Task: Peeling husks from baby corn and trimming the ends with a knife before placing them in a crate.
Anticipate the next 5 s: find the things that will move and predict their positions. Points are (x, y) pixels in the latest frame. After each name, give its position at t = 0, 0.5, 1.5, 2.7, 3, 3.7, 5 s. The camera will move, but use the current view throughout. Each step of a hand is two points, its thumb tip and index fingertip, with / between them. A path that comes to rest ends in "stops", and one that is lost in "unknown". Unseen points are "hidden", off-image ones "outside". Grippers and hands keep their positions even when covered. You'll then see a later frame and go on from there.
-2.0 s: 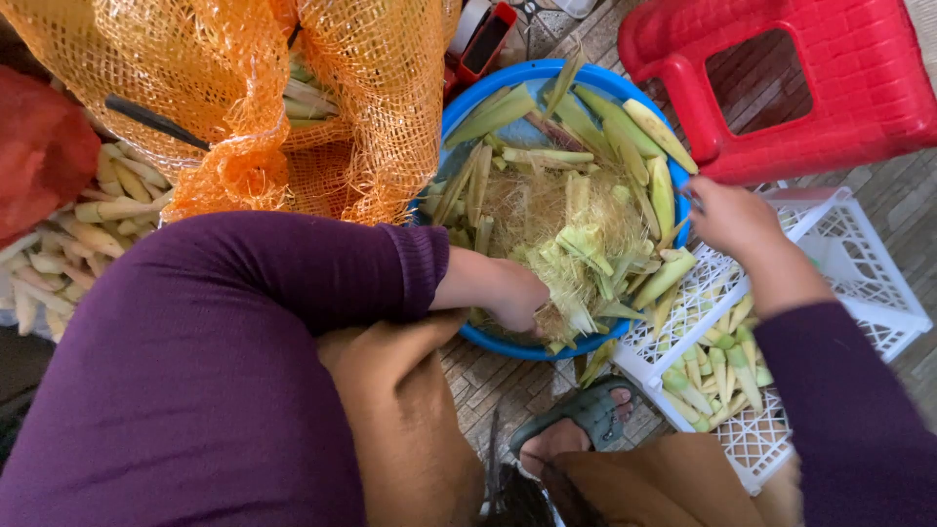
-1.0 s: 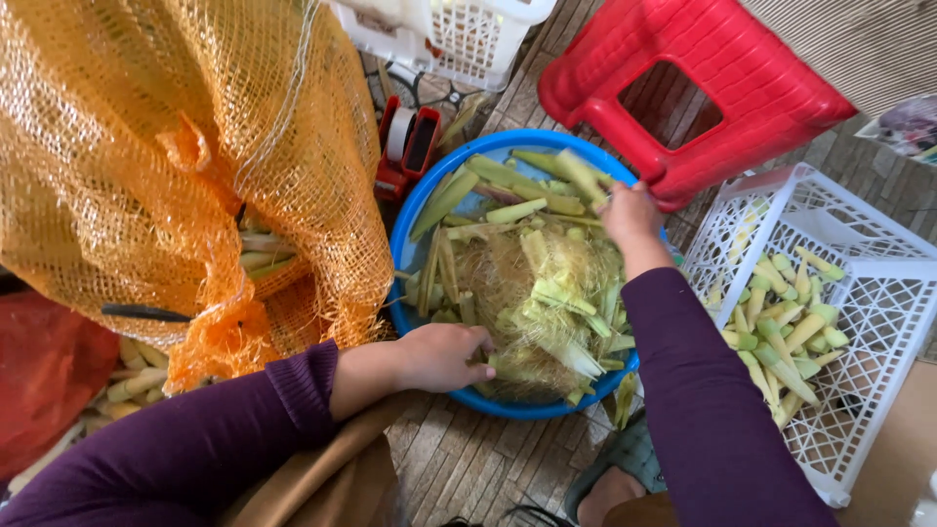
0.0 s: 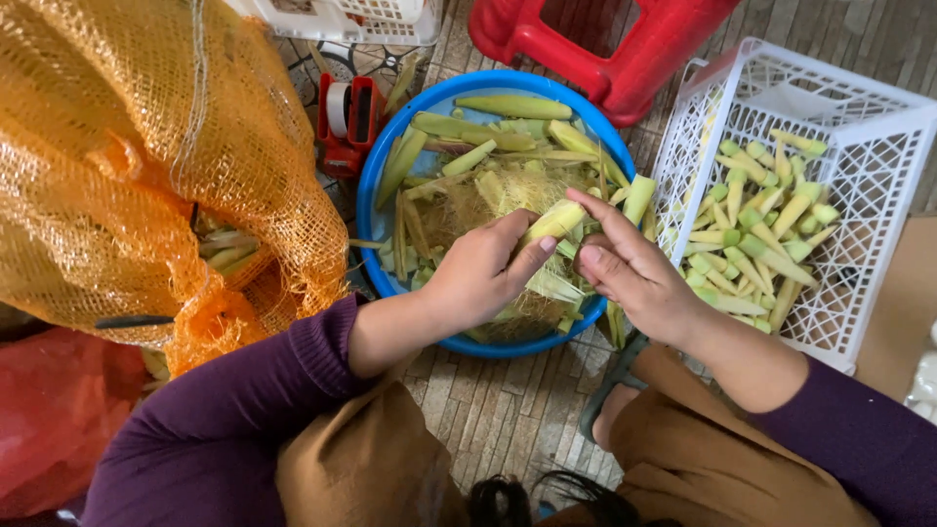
baby corn ear: (548, 230) (565, 219) (483, 260) (473, 259) (493, 251) (496, 259) (506, 241)
small knife with gray and green handle: (593, 261) (595, 269) (598, 284) (572, 235) hidden hidden hidden
left hand: (546, 242)/(542, 236) (558, 239)/(546, 219) (483, 239)/(505, 231) (499, 238)/(492, 237) (496, 238)/(508, 248) (510, 237)/(529, 272) (518, 244)/(518, 242)
right hand: (588, 249)/(569, 194) (596, 237)/(574, 197) (553, 215)/(558, 206) (546, 237)/(546, 232) (553, 237)/(535, 200) (556, 254)/(536, 201) (559, 247)/(545, 197)

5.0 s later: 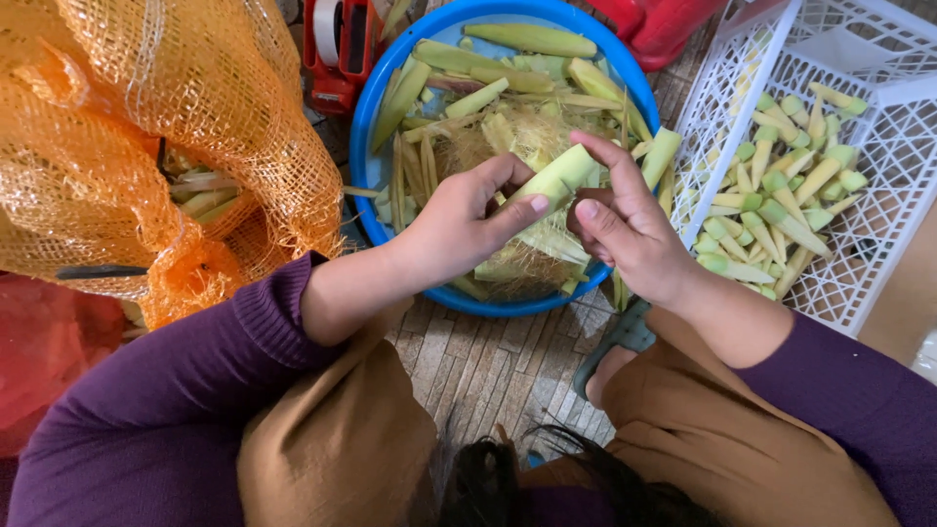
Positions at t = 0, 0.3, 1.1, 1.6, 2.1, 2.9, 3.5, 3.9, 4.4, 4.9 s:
baby corn ear: (536, 196) (539, 195) (542, 207) (543, 208) (547, 201) (530, 166) (525, 165) (525, 166) (474, 163) (486, 149)
small knife with gray and green handle: hidden hidden (595, 204) (602, 217) (583, 201) (597, 246) (598, 257) (621, 276) (597, 246) (573, 217)
left hand: (536, 197)/(535, 193) (545, 210)/(537, 193) (542, 200)/(549, 213) (546, 203)/(563, 212) (551, 225)/(543, 200) (537, 175)/(537, 135) (531, 182)/(522, 129) (525, 176)/(521, 132) (485, 188)/(480, 148) unknown
right hand: (584, 202)/(572, 142) (584, 205)/(573, 142) (592, 203)/(591, 134) (597, 204)/(593, 142) (588, 208)/(590, 158) (575, 185)/(538, 142) (570, 185)/(540, 146) (565, 190)/(540, 147) (526, 194)/(506, 154) (501, 198)/(480, 136)

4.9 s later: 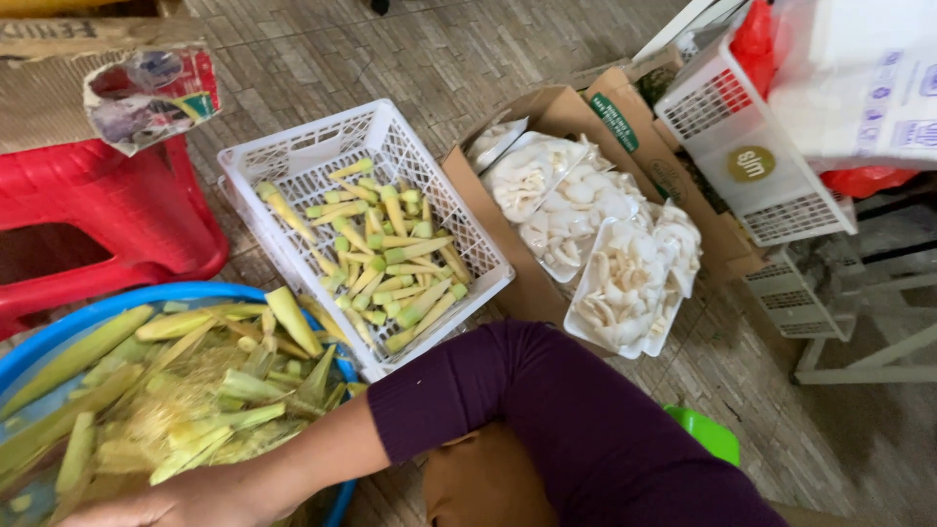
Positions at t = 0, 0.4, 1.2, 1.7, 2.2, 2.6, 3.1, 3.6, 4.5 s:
baby corn ear: outside outside outside outside outside outside (122, 522) (118, 524) (145, 519)
small knife with gray and green handle: (178, 513) (145, 516) outside outside (161, 485) (171, 479) (183, 472) (205, 399) (181, 470)
right hand: outside (133, 516)/(67, 502) outside outside (150, 496)/(99, 511) (133, 485)/(104, 462) (140, 500)/(171, 502) (176, 436)/(158, 405) (133, 521)/(149, 508)

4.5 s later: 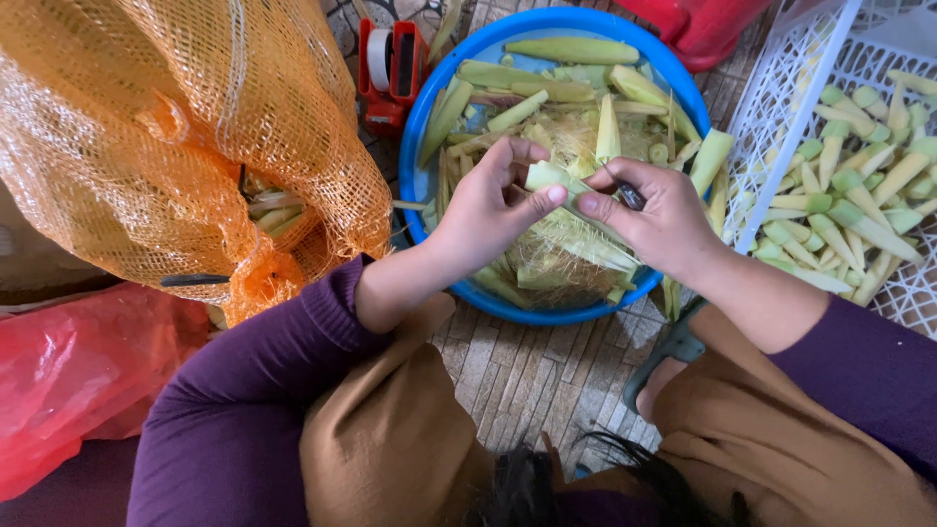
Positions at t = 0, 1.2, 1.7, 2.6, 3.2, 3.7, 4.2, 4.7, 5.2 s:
baby corn ear: (580, 201) (583, 193) (568, 178) (558, 178) (576, 210) (561, 195) (577, 240) (577, 234) (586, 239)
small knife with gray and green handle: (630, 196) hidden hidden (660, 185) (639, 189) (654, 161) (626, 192) (605, 201) (615, 202)
left hand: (565, 189)/(545, 169) (562, 187)/(562, 162) (542, 174)/(541, 148) (523, 164)/(527, 151) (558, 207)/(563, 180) (535, 190)/(546, 162) (545, 225)/(563, 204) (547, 212)/(560, 199) (560, 212)/(559, 207)
right hand: (576, 193)/(585, 197) (594, 184)/(585, 160) (598, 183)/(577, 157) (619, 194)/(608, 157) (601, 188)/(604, 193) (617, 170)/(601, 138) (593, 203)/(584, 203) (576, 218)/(546, 195) (577, 204)/(577, 215)

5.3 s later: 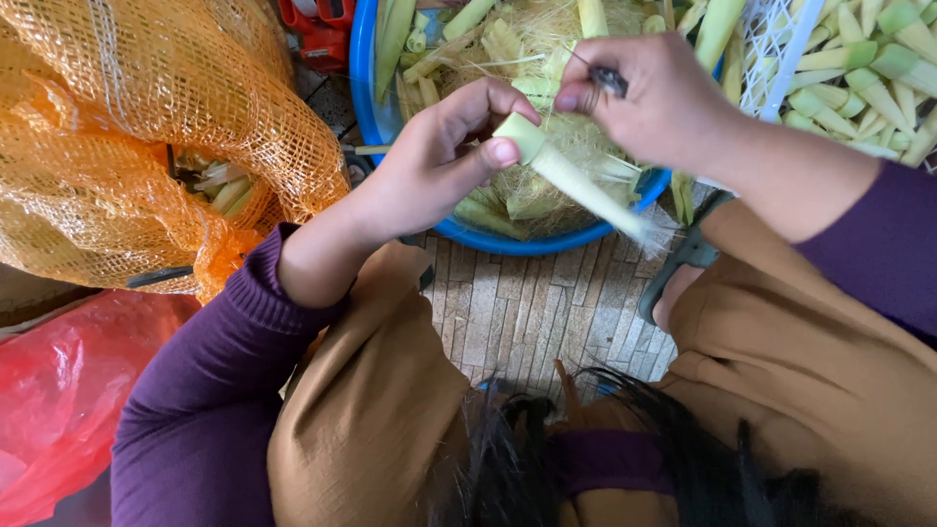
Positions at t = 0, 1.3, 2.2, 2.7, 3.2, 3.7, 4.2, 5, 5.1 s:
baby corn ear: (574, 179) (554, 172) (513, 110) (512, 103) (542, 122) (567, 178) hidden hidden hidden
small knife with gray and green handle: (609, 81) (594, 118) (630, 119) (612, 105) (616, 89) (605, 143) outside outside outside
left hand: (519, 144)/(531, 127) (506, 141)/(523, 128) (449, 91)/(454, 59) (451, 76)/(458, 91) (482, 106)/(492, 88) (535, 175)/(542, 151) (483, 132)/(475, 93) (478, 92)/(475, 64) (511, 85)/(512, 16)
right hand: (562, 104)/(565, 114) (543, 150)/(518, 125) (619, 120)/(601, 122) (564, 111)/(589, 128) (578, 117)/(559, 116) (565, 172)/(542, 136) outside outside (641, 36)/outside

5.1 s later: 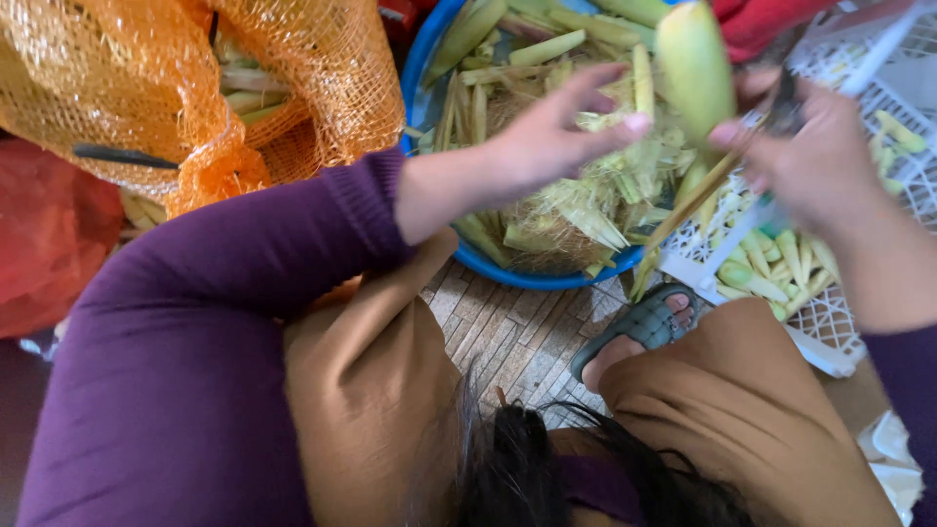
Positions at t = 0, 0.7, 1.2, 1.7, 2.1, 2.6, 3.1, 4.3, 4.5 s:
small knife with gray and green handle: (786, 105) hidden hidden hidden (699, 253) (679, 243) (722, 209) (653, 167) (656, 164)
plump baby corn ear: (698, 81) (637, 129) (639, 154) (620, 163) (594, 203) (611, 168) (546, 136) (599, 169) (612, 161)
left hand: (638, 125)/(628, 71) (666, 152)/(637, 119) (663, 179)/(627, 141) (647, 181)/(630, 178) (655, 187)/(642, 212) (626, 199)/(629, 138) (561, 65)/(578, 98) (628, 150)/(626, 168) (635, 157)/(626, 165)
right hand: (710, 135)/(721, 100) (696, 156)/(673, 96) (686, 144)/(673, 135) (675, 178)/(650, 134) (674, 169)/(654, 180) (672, 147)/(662, 165) (706, 119)/(734, 90) (662, 174)/(664, 103) (666, 170)/(666, 100)

